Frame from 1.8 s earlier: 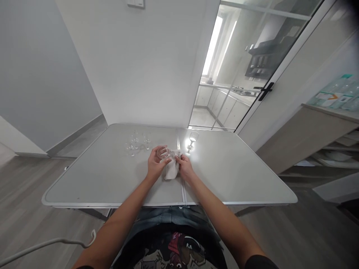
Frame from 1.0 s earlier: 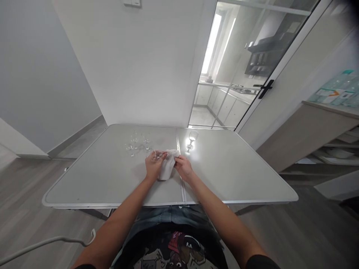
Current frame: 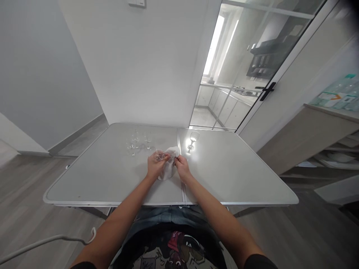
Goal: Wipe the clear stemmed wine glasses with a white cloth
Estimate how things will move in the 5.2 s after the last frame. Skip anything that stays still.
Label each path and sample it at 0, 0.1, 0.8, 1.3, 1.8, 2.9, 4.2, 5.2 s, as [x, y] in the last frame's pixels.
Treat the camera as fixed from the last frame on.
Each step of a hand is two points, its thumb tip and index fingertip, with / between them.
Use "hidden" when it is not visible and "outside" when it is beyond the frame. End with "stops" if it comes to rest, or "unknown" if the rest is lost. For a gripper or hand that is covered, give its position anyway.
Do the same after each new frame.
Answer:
white cloth: [169, 164] [164, 175] [166, 175] [166, 171] [169, 166] [178, 155] [173, 157] [175, 172]
left hand: [169, 156]/[167, 156] [167, 154]/[166, 155] [166, 153]/[164, 154] [168, 155]/[165, 155] [168, 156]/[165, 156] [169, 157]/[166, 157] [168, 156]/[159, 149] [170, 160]/[164, 152]
right hand: [172, 158]/[170, 160] [169, 163]/[168, 165] [171, 165]/[169, 168] [172, 159]/[168, 157] [172, 159]/[168, 153] [186, 156]/[184, 157] [170, 165]/[169, 164] [169, 163]/[167, 164]

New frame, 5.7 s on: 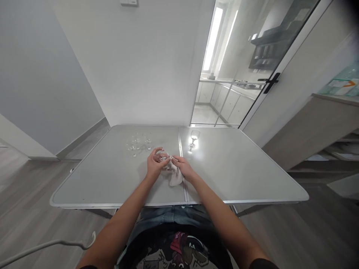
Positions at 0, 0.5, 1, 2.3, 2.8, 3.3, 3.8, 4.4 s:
white cloth: [175, 174] [175, 164] [202, 150] [205, 149] [177, 157] [180, 166] [168, 160] [173, 156]
clear stemmed wine glass: [164, 158] [165, 158] [202, 143] [203, 141] [207, 139] stops
left hand: [170, 159]/[163, 151] [171, 158]/[162, 150] [174, 160]/[169, 155] [177, 167]/[171, 174] [176, 161]/[172, 153] [174, 159]/[171, 157] [163, 155]/[164, 153] [167, 155]/[166, 153]
right hand: [171, 161]/[167, 161] [174, 162]/[175, 162] [200, 148]/[197, 147] [203, 143]/[205, 143] [179, 154]/[176, 147] [176, 156]/[174, 154] [178, 154]/[179, 155] [180, 153]/[182, 151]

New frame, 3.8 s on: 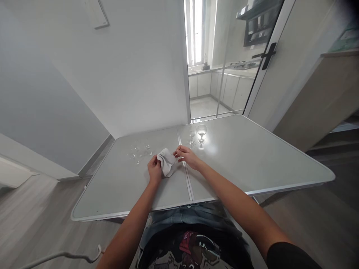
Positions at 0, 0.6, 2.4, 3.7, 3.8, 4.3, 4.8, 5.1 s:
white cloth: [167, 162] [172, 158] [176, 165] [175, 158] [179, 158] [180, 151] [181, 149] [180, 147]
clear stemmed wine glass: [149, 149] [149, 149] [149, 149] [149, 149] [149, 149] [149, 149] [148, 149] [174, 157]
left hand: [162, 158]/[164, 156] [166, 158]/[166, 155] [162, 158]/[159, 153] [167, 157]/[166, 155] [178, 157]/[175, 154] [155, 153]/[147, 151] [152, 146]/[146, 144] [175, 161]/[169, 153]
right hand: [175, 155]/[177, 156] [176, 154]/[179, 151] [185, 144]/[184, 140] [182, 148]/[184, 151] [179, 148]/[179, 152] [183, 147]/[184, 147] [186, 147]/[187, 148] [182, 148]/[182, 147]

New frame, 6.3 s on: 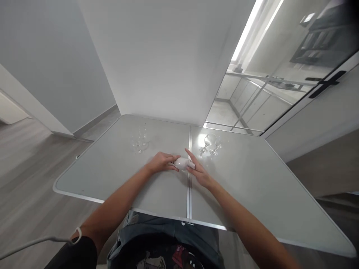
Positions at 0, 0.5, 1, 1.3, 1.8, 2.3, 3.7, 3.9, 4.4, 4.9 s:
white cloth: [184, 164] [181, 166] [187, 158] [186, 159] [187, 158] [191, 155] [193, 153] [192, 151] [196, 152] [191, 145]
clear stemmed wine glass: [178, 163] [175, 159] [182, 153] [183, 154] [185, 154] [187, 152] [185, 152] [185, 149] [187, 151] [182, 145]
left hand: [178, 170]/[180, 158] [174, 170]/[180, 162] [176, 164]/[180, 154] [178, 167]/[181, 154] [179, 165]/[180, 155] [184, 162]/[185, 151] [185, 159]/[184, 159] [186, 160]/[184, 151] [188, 160]/[186, 155] [181, 146]/[182, 142]
right hand: [188, 166]/[186, 151] [186, 173]/[181, 163] [191, 154]/[188, 149] [189, 166]/[184, 158] [191, 159]/[188, 151] [196, 152]/[195, 146] [197, 157]/[193, 149] [196, 153]/[195, 144] [201, 154]/[200, 145] [193, 149]/[190, 144]

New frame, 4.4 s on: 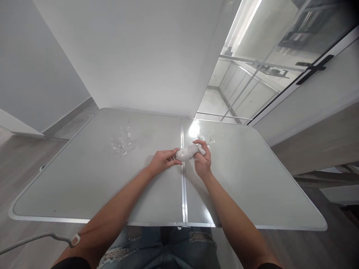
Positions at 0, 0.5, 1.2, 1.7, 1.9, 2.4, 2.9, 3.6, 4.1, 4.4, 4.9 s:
white cloth: [190, 152] [183, 144] [186, 144] [188, 157] [184, 156] [189, 144] [179, 148] [189, 146] [177, 147] [177, 148] [173, 153]
clear stemmed wine glass: [180, 155] [174, 147] [178, 149] [178, 161] [179, 158] [186, 149] [179, 153] [186, 150] [174, 145] [170, 144] [167, 144]
left hand: [181, 162]/[178, 155] [172, 147]/[173, 141] [179, 153]/[178, 144] [183, 163]/[181, 169] [182, 162]/[175, 168] [180, 154]/[181, 161] [177, 158]/[176, 162] [182, 156]/[181, 162] [173, 150]/[169, 158] [176, 150]/[166, 139] [168, 145]/[162, 133]
right hand: [195, 154]/[194, 144] [186, 150]/[183, 144] [188, 148]/[185, 143] [191, 161]/[186, 155] [187, 164]/[182, 161] [198, 145]/[190, 143] [181, 151]/[177, 146] [199, 146]/[190, 146] [180, 148]/[174, 147] [178, 149]/[177, 140] [175, 152]/[172, 143]

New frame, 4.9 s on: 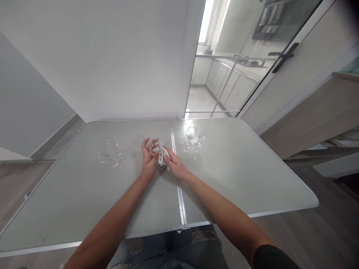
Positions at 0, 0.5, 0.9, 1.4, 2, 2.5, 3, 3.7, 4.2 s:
white cloth: [163, 157] [167, 158] [170, 154] [184, 145] [170, 161] [172, 163] [166, 154] stops
left hand: [156, 150]/[149, 139] [161, 152]/[154, 141] [159, 155]/[155, 141] [159, 155]/[152, 140] [162, 157]/[157, 142] [160, 154]/[157, 141] [162, 154]/[156, 143] [159, 153]/[155, 142] [160, 153]/[159, 143]
right hand: [164, 156]/[161, 148] [165, 157]/[163, 156] [177, 149]/[171, 145] [187, 148]/[185, 140] [165, 163]/[166, 157] [169, 158]/[172, 157] [168, 159]/[166, 157] [167, 159]/[166, 157] [166, 159]/[166, 160]

